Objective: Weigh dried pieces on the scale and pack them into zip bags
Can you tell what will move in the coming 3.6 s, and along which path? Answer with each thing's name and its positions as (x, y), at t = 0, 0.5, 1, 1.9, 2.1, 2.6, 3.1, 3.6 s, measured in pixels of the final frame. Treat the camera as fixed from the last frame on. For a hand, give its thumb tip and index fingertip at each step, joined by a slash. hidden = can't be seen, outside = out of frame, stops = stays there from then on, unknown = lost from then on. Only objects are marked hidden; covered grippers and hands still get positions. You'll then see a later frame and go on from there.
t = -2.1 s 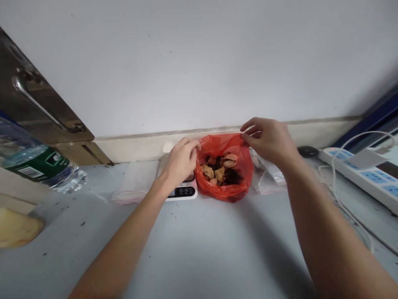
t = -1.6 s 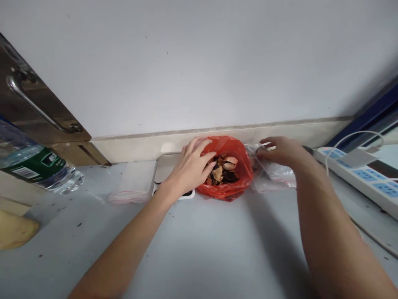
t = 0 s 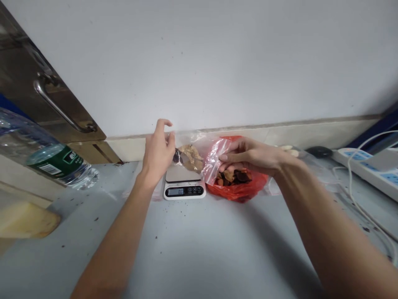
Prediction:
clear zip bag with tan dried pieces: (198, 158) (197, 164) (194, 156) (208, 140) (219, 145) (224, 130) (224, 119) (167, 148)
left hand: (170, 135)/(174, 129) (211, 165)/(204, 177) (189, 148)/(189, 156) (203, 125)/(202, 124) (217, 125)/(218, 127) (211, 117)/(209, 118) (202, 116)/(199, 110) (147, 136)/(145, 147)
right hand: (214, 164)/(221, 167) (202, 168)/(218, 168) (215, 151)/(218, 150) (248, 155)/(260, 165) (246, 160)/(245, 156) (242, 146)/(245, 152) (239, 133)/(249, 136) (184, 144)/(190, 146)

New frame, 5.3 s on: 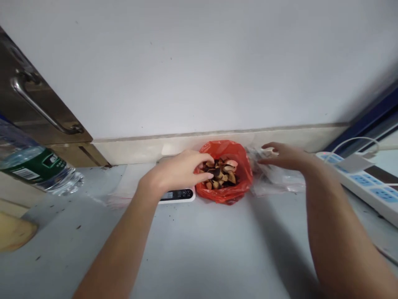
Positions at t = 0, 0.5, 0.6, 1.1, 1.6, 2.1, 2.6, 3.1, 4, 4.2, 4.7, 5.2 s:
clear zip bag with black and pale dried pieces: (274, 169) (274, 171) (276, 170) (281, 161) (210, 154) (194, 157) (183, 170) (183, 173) (199, 151) (209, 142) (225, 150) (224, 132)
left hand: (210, 173)/(212, 167) (216, 175)/(219, 173) (216, 174)/(217, 173) (220, 142)/(218, 134) (182, 127)/(180, 136) (170, 141)/(169, 134) (204, 169)/(197, 180) (199, 172)/(198, 182) (186, 131)/(190, 129) (185, 129)/(185, 123) (209, 130)/(205, 127) (202, 120)/(198, 109)
right hand: (258, 159)/(258, 152) (267, 155)/(266, 152) (271, 151)/(269, 151) (235, 148)/(243, 138) (225, 134)/(229, 154) (214, 160)/(224, 163) (196, 169)/(207, 169) (197, 172)/(209, 173) (202, 162)/(199, 132) (214, 155)/(214, 118) (244, 160)/(244, 154) (233, 140)/(238, 144)

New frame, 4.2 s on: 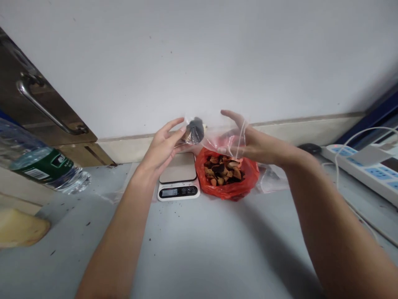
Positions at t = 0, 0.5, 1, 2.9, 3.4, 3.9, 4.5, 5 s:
clear zip bag with black and pale dried pieces: (213, 137) (232, 143) (230, 124) (139, 183) (135, 184) stops
clear zip bag with brown dried pieces: (274, 176) (274, 176) (274, 176) (274, 176) (274, 176) (274, 176) (276, 166) (281, 144)
left hand: (188, 125)/(187, 119) (212, 125)/(208, 122) (205, 114)/(200, 104) (151, 175)/(154, 163) (180, 153)/(182, 151) (219, 190)/(213, 182) (229, 167)/(228, 157) (220, 149)/(218, 150)
right hand: (218, 151)/(217, 113) (249, 155)/(249, 149) (237, 134)/(243, 139) unknown

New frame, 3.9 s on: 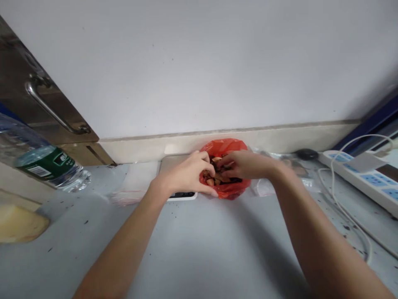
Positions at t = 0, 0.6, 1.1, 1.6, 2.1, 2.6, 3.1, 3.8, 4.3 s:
clear zip bag with brown dried pieces: (271, 171) (272, 170) (275, 149) (209, 158) (184, 167) (183, 168) (185, 160) (209, 147) (225, 140)
left hand: (216, 192)/(210, 184) (226, 170)/(226, 160) (217, 152)/(215, 152) (194, 133)/(188, 147) (180, 149)/(177, 147) (194, 169)/(194, 176) (190, 150)/(192, 156) (194, 135)/(186, 124) (218, 123)/(222, 123)
right hand: (223, 173)/(217, 177) (257, 158)/(255, 155) (270, 130)/(266, 124) (213, 123)/(211, 135) (202, 166)/(217, 171) (192, 168)/(207, 170) (210, 154)/(205, 155) (234, 158)/(234, 160) (235, 158)/(234, 157)

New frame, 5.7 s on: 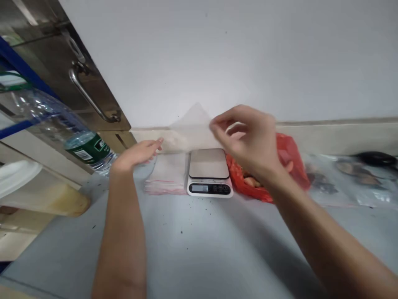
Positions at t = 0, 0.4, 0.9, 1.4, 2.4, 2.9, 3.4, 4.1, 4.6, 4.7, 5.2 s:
clear zip bag with brown dried pieces: (190, 131) (164, 171) (164, 173) (167, 175) (169, 170) stops
clear zip bag with dark and cream dried pieces: (326, 181) (326, 181) (326, 181) (326, 181) (326, 181) (341, 173) (350, 142) (245, 141) (244, 156) stops
red plastic bag of dried pieces: (267, 169) (267, 169) (267, 169) (267, 169) (271, 166) (273, 165) (284, 169) stops
left hand: (167, 139)/(161, 152) (161, 150)/(154, 159) (162, 167)/(159, 157) (182, 169)/(183, 156) (284, 185)/(283, 181) (260, 166)/(277, 169) (279, 130)/(270, 143) (225, 120)/(216, 128) (256, 161)/(240, 166) (256, 166)/(246, 171) (239, 162)/(239, 175)
right hand: (209, 127)/(206, 134) (165, 187)/(167, 190) (168, 197)/(165, 199) (180, 196)/(167, 200) (298, 165)/(296, 156) (307, 148)/(308, 147) (332, 109)/(317, 114) (266, 146)/(263, 155) (247, 162)/(262, 165) (245, 162)/(259, 165) (244, 162)/(264, 166)

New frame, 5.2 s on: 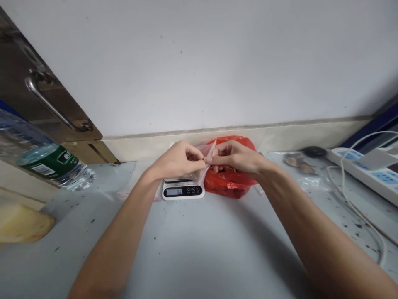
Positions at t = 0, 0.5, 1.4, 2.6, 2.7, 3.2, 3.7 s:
clear zip bag with dark and cream dried pieces: (199, 163) (201, 154) (219, 138) (206, 142) (198, 143) (130, 164) (140, 182)
left hand: (202, 166)/(202, 177) (200, 147)/(203, 155) (205, 125)/(199, 130) (194, 117)/(186, 130) (182, 114)/(178, 132) (126, 152)/(120, 167) (139, 176)/(140, 169)
right hand: (200, 165)/(220, 167) (221, 148)/(207, 149) (254, 156)/(264, 167) (224, 143)/(235, 138) (216, 146)/(226, 143) (140, 166)/(138, 175) (134, 204)/(133, 203)

